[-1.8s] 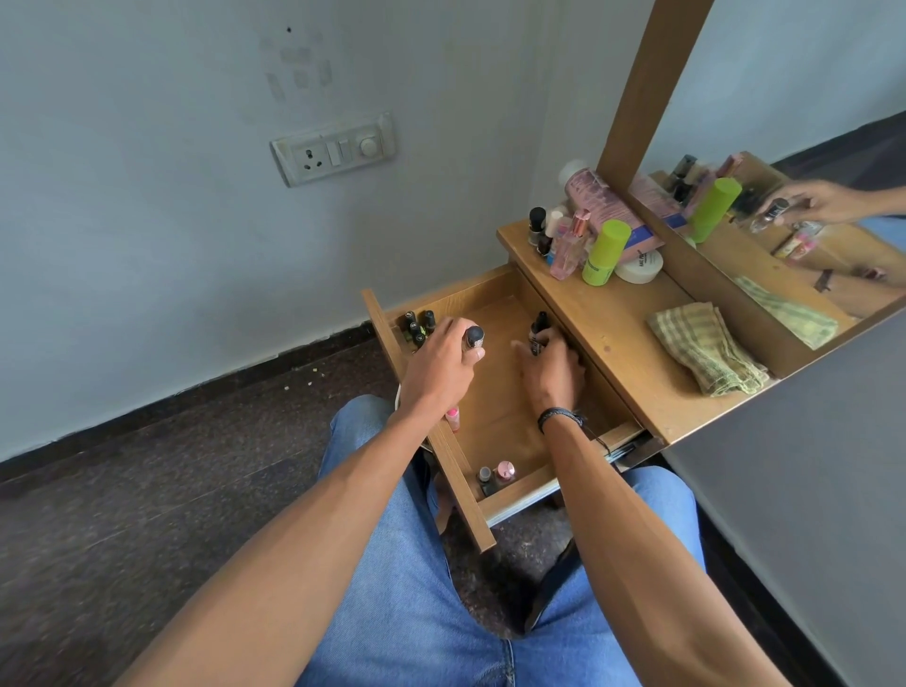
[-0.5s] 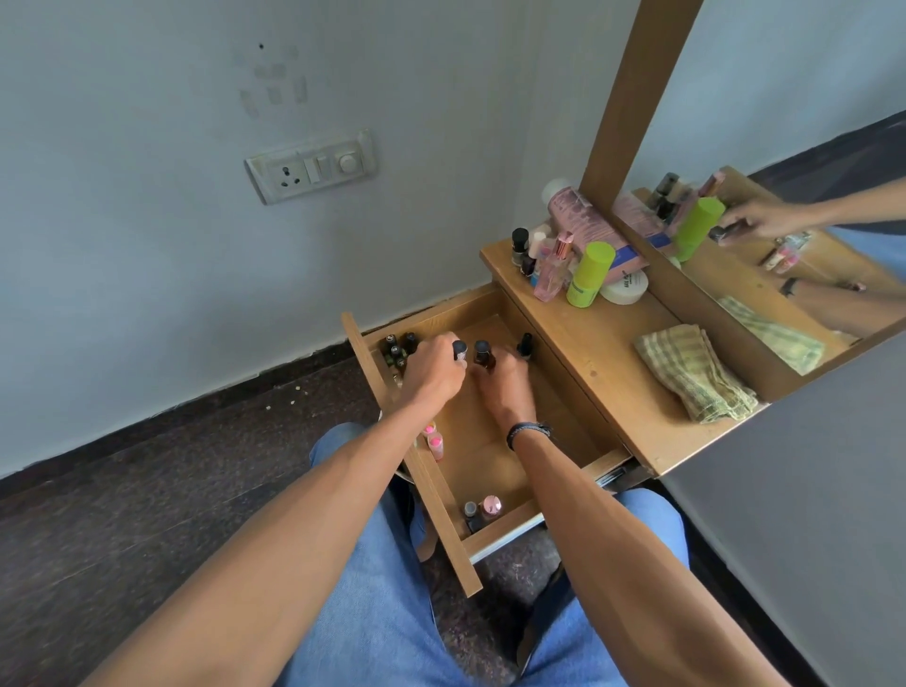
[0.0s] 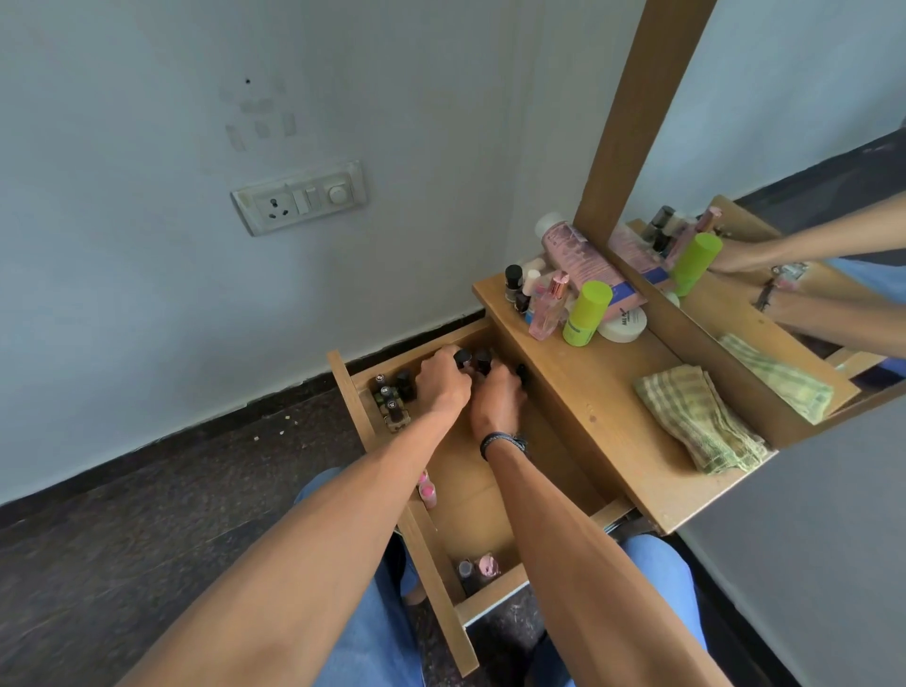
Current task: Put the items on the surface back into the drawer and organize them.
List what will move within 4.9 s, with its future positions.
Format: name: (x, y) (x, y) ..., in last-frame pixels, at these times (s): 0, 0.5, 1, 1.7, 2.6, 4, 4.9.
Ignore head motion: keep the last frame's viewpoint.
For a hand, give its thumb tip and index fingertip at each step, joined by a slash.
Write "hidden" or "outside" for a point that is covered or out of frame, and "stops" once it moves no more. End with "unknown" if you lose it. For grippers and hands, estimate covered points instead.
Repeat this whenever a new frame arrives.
dark glass bottle with black cap: (463, 363) (476, 352) (480, 348) (480, 348) (480, 348) hidden hidden
dark glass bottle with black cap: (483, 363) (489, 346) stops
dark glass bottle with black cap: (512, 282) (512, 282) (512, 282) (513, 281) (477, 377) (474, 356) (474, 356)
left hand: (459, 370)/(456, 347) (479, 366)/(473, 358) (473, 363)/(467, 353) (511, 295)/(515, 261) (475, 383)/(489, 365) (461, 363)/(469, 333) (465, 363)/(468, 335)
right hand: (486, 375)/(481, 371) (481, 353)/(482, 350) (480, 392)/(478, 369) (571, 374)/(558, 363) (482, 401)/(482, 374) (489, 373)/(489, 364) (476, 405)/(477, 369)

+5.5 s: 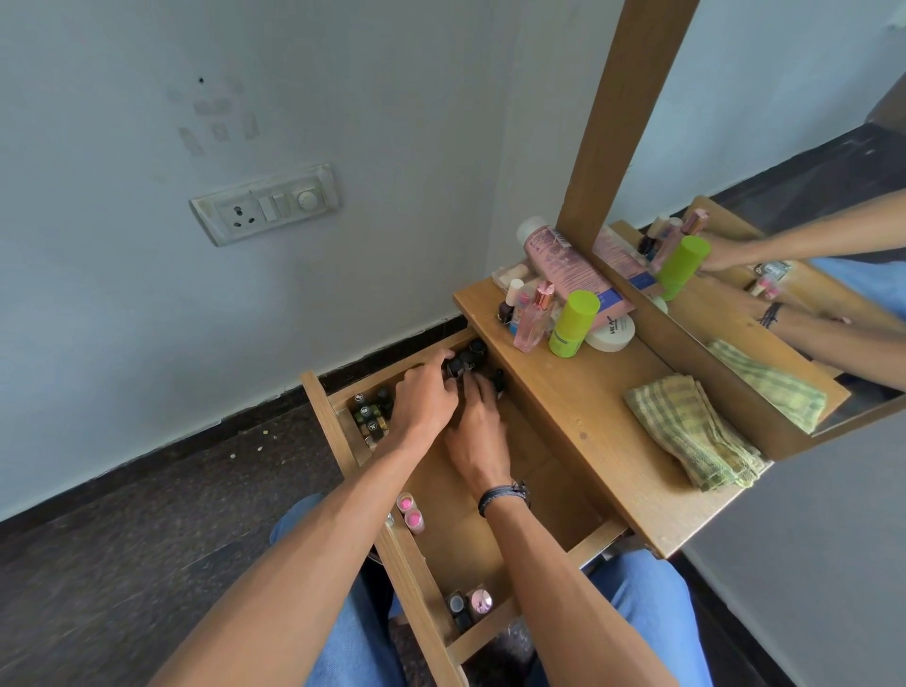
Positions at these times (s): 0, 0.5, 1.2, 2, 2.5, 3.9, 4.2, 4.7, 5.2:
dark glass bottle with black cap: (454, 368) (453, 367) (454, 368) (458, 366) (466, 364) (488, 370) stops
left hand: (450, 378)/(451, 349) (445, 373)/(444, 349) (443, 380)/(456, 382) (454, 369)/(467, 366) (455, 361)/(477, 368) (459, 390)/(473, 384) (468, 396)/(491, 389) (470, 406)/(503, 408) (442, 400)/(460, 398)
right hand: (452, 416)/(465, 372) (463, 397)/(471, 366) (472, 377)/(468, 360) (472, 383)/(474, 365) (482, 388)/(480, 352) (485, 438)/(480, 397) (488, 441)/(486, 393) (499, 463)/(506, 437) (554, 342)/(586, 321)

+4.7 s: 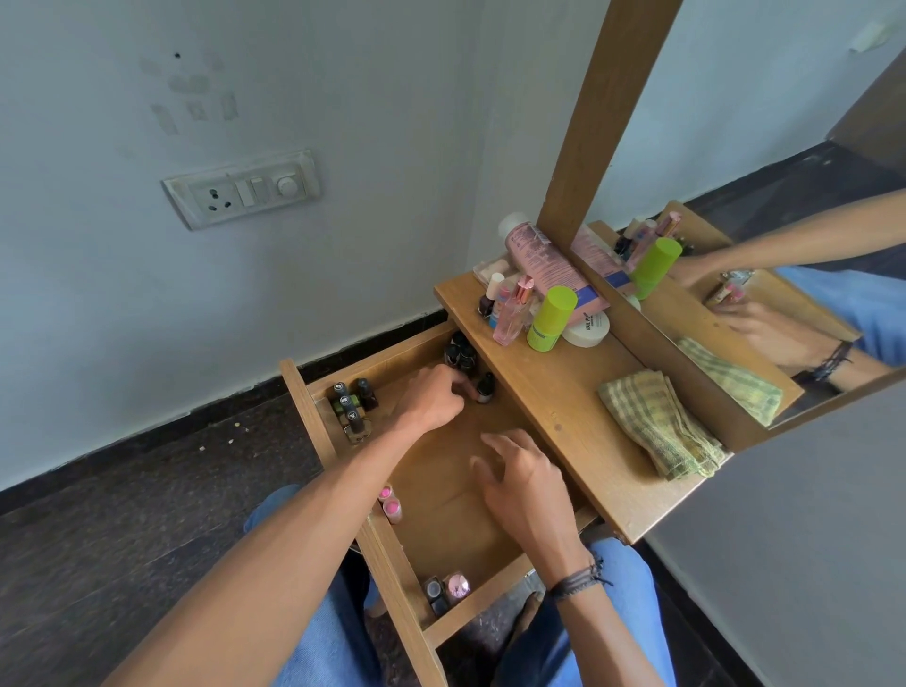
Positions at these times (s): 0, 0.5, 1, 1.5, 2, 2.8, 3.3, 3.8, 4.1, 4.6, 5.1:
lime green bottle: (551, 319) (552, 315) (548, 359) (484, 416) (499, 414) stops
pink perfume bottle: (512, 313) (512, 313) (512, 313) (512, 313) (512, 313) (514, 308) (516, 313) (459, 418) (447, 447) stops
left hand: (448, 399)/(481, 400) (421, 392)/(439, 390) (403, 417)/(417, 419) (403, 416)/(412, 420) (401, 414)/(411, 419) (393, 415)/(408, 414) (393, 413)/(406, 412) (338, 398)/(352, 360) (334, 401)/(339, 356) (359, 395)/(359, 360) (344, 396)/(350, 362)
right hand: (476, 454)/(484, 429) (532, 335)/(563, 316) (529, 378)/(561, 375) (469, 428)/(492, 412) (490, 434)/(507, 432) (493, 328)/(544, 306) (492, 327)/(519, 312) (437, 437)/(455, 429) (438, 465)/(451, 461) (432, 477)/(446, 451) (437, 469)/(446, 459)

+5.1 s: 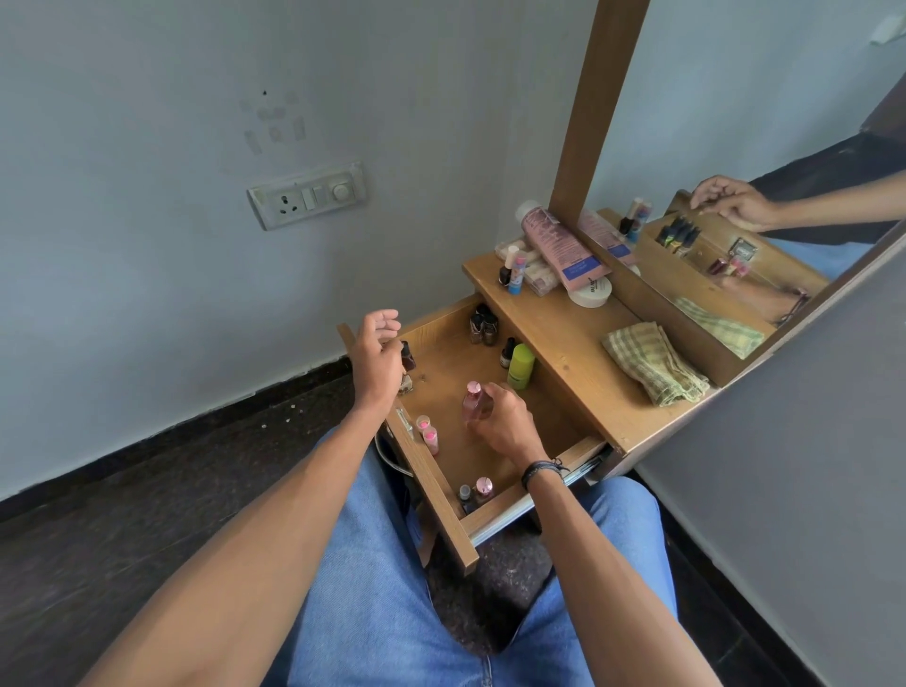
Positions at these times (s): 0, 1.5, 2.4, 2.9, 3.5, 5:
pink perfume bottle: (474, 401) (469, 402) (474, 470) (473, 471) (464, 475) (461, 474)
left hand: (391, 346)/(396, 318) (421, 394)/(433, 391) (421, 394)/(433, 392) stops
right hand: (467, 410)/(474, 404) (458, 429)/(467, 405) (500, 470)/(479, 465) (515, 474)/(467, 470) (503, 473)/(455, 463) (487, 460)/(461, 443)

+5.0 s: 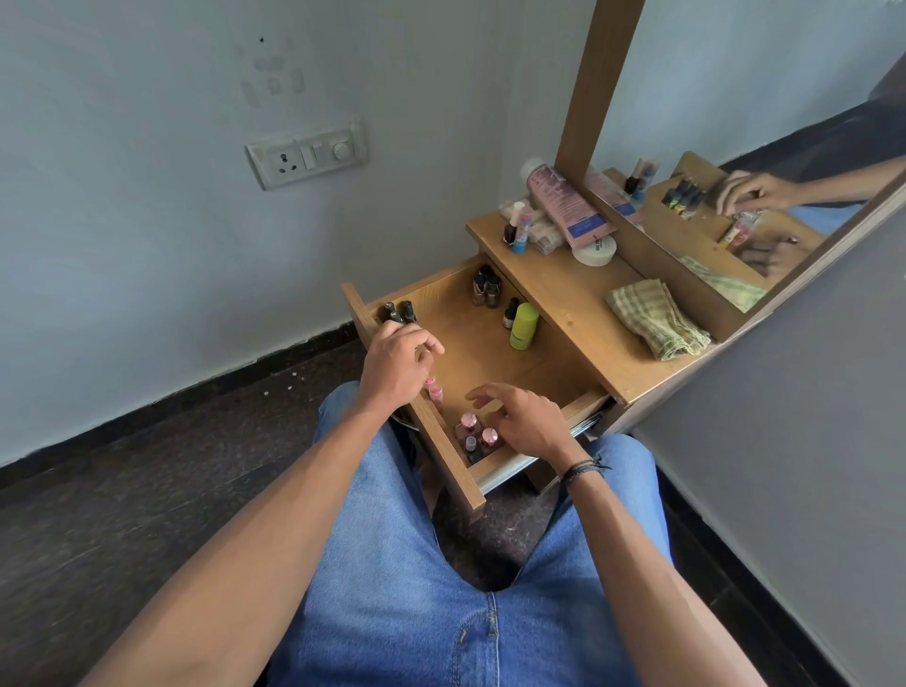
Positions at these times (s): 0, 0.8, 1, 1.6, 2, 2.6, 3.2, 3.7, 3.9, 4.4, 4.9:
pink Vaseline lotion tube: (566, 204) (566, 204) (566, 204) (565, 200) (564, 190) (617, 219) (496, 330) (467, 346) (464, 336) (470, 364) (467, 366)
left hand: (423, 352)/(437, 354) (424, 353)/(437, 354) (424, 352)/(438, 354) (424, 350)/(439, 351) (424, 351)/(439, 352) (437, 342)/(446, 327) (501, 342)/(497, 329) (467, 335)/(442, 324) (461, 337)/(434, 303) (450, 350)/(450, 345) (451, 356)/(448, 355)
right hand: (492, 414)/(467, 398) (560, 294)/(552, 281) (582, 275)/(593, 252) (581, 251)/(585, 240) (591, 228)/(594, 235) (643, 208)/(650, 210) (497, 293)/(484, 292) (466, 344)/(482, 308) (457, 386)/(478, 331) (462, 397)/(484, 359) (469, 368)/(485, 355)

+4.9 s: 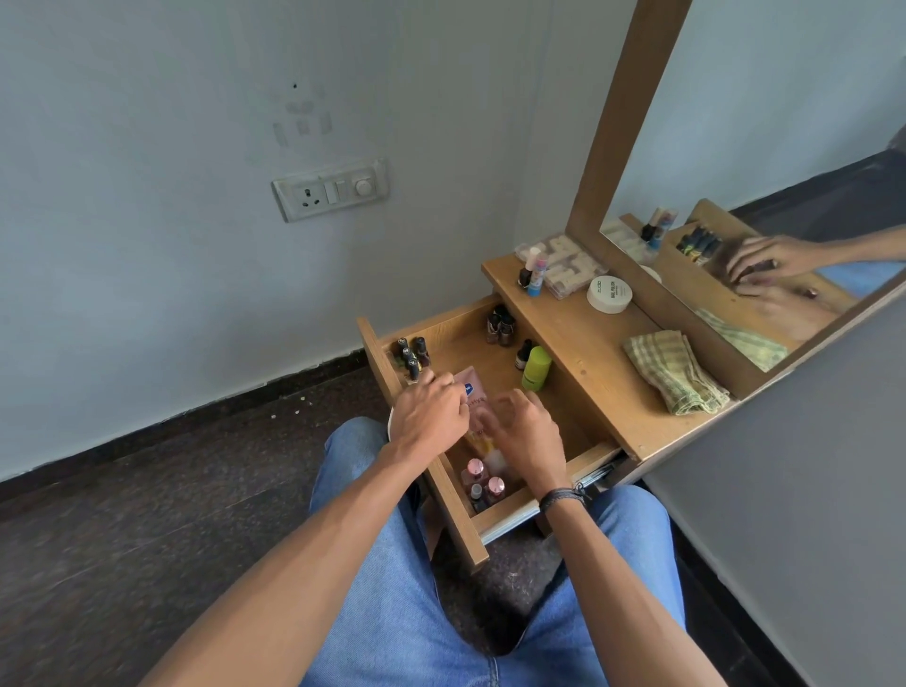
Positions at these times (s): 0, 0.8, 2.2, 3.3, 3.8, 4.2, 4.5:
dark nail polish with white cap: (525, 273) (522, 274) (426, 353) stops
blue and pink lip balm: (537, 278) (537, 278) (537, 278) (538, 276) (524, 291) (474, 427) (460, 438)
left hand: (460, 398)/(457, 397) (461, 405)/(460, 399) (468, 409)/(456, 408) (469, 411)/(465, 400) (442, 384)/(450, 375) (437, 378)/(455, 382) (427, 382)/(439, 384)
right hand: (479, 412)/(496, 398) (533, 265)/(533, 252) (425, 361)/(430, 350) (519, 276)/(561, 263) (516, 300)/(525, 300) (474, 439)/(472, 424) (465, 450)/(458, 435)

